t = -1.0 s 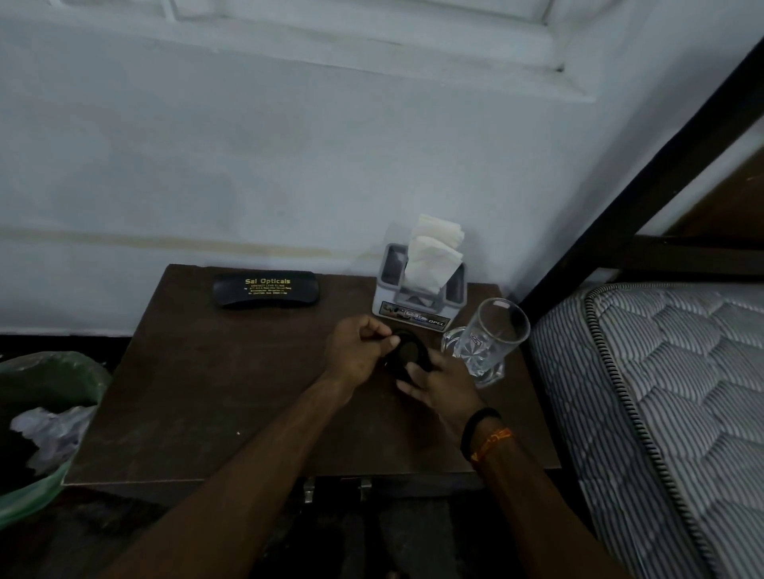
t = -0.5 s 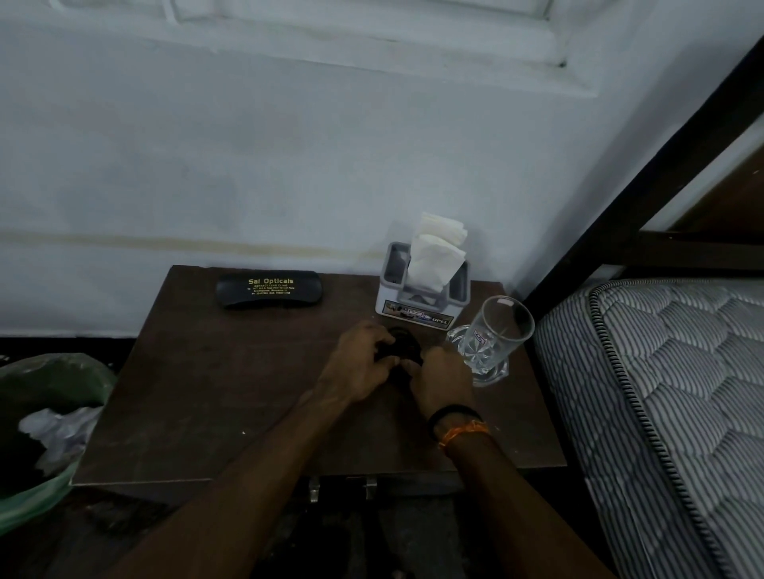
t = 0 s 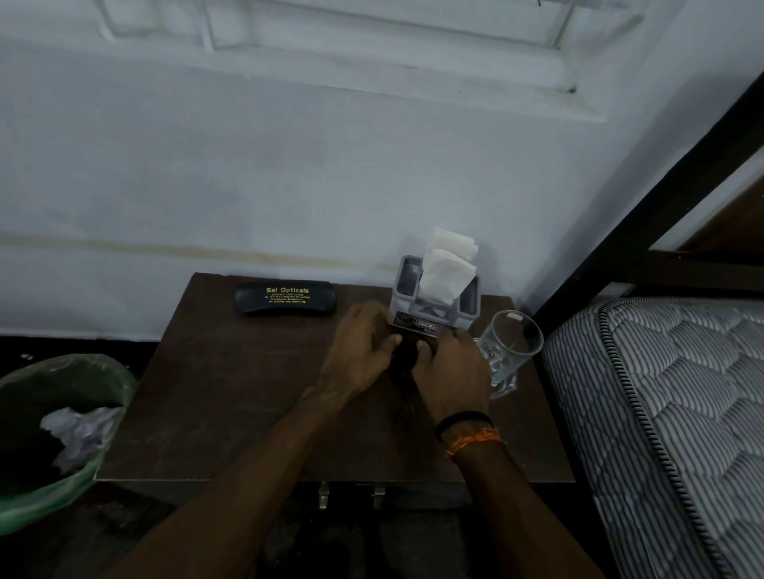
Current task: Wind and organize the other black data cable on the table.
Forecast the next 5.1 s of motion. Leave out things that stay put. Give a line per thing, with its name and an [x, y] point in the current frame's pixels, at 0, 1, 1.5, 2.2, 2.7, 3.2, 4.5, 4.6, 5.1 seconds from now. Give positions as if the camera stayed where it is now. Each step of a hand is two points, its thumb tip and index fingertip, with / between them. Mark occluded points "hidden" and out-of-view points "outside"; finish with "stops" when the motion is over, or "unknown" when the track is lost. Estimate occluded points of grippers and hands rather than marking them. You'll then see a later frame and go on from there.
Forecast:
coiled black data cable: [405, 357] [366, 366] [366, 366] [366, 366] [366, 366] [397, 369] [406, 349] [406, 349] [416, 361]
black eyeglass case: [285, 297] [285, 298] [281, 298] [239, 304] [238, 305] [229, 306] stops
gray tissue holder with tissues: [436, 297] [395, 295] [378, 293] [337, 292] stops
clear drinking glass with glass coaster: [505, 349] [505, 349] [505, 349] [505, 349] [505, 349] [505, 349] [490, 311] [489, 306] [487, 304]
left hand: [398, 337]/[391, 315] [321, 306]/[316, 262] [285, 312]/[287, 279] [237, 321]/[239, 285] [238, 322]/[239, 285] [319, 372]/[317, 363] [472, 361]/[474, 351] [469, 358]/[470, 351] [419, 376]/[407, 346]
right hand: [424, 340]/[434, 339] [418, 303]/[443, 292] [401, 302]/[410, 301] [359, 298]/[372, 297] [359, 299]/[372, 310] [412, 361]/[416, 386] [470, 345]/[489, 324] [468, 344]/[488, 327] [432, 375]/[440, 358]

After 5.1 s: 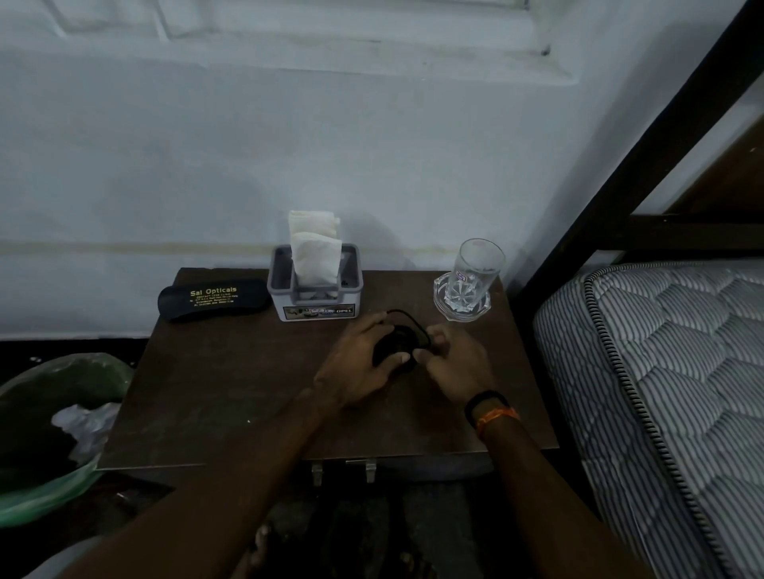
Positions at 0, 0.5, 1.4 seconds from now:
coiled black data cable: [400, 341] [400, 341] [402, 309]
left hand: [403, 356]/[392, 327] [395, 364]/[400, 333] [389, 336]/[394, 288]
right hand: [415, 354]/[424, 337] [403, 365]/[414, 335] [409, 324]/[406, 306]

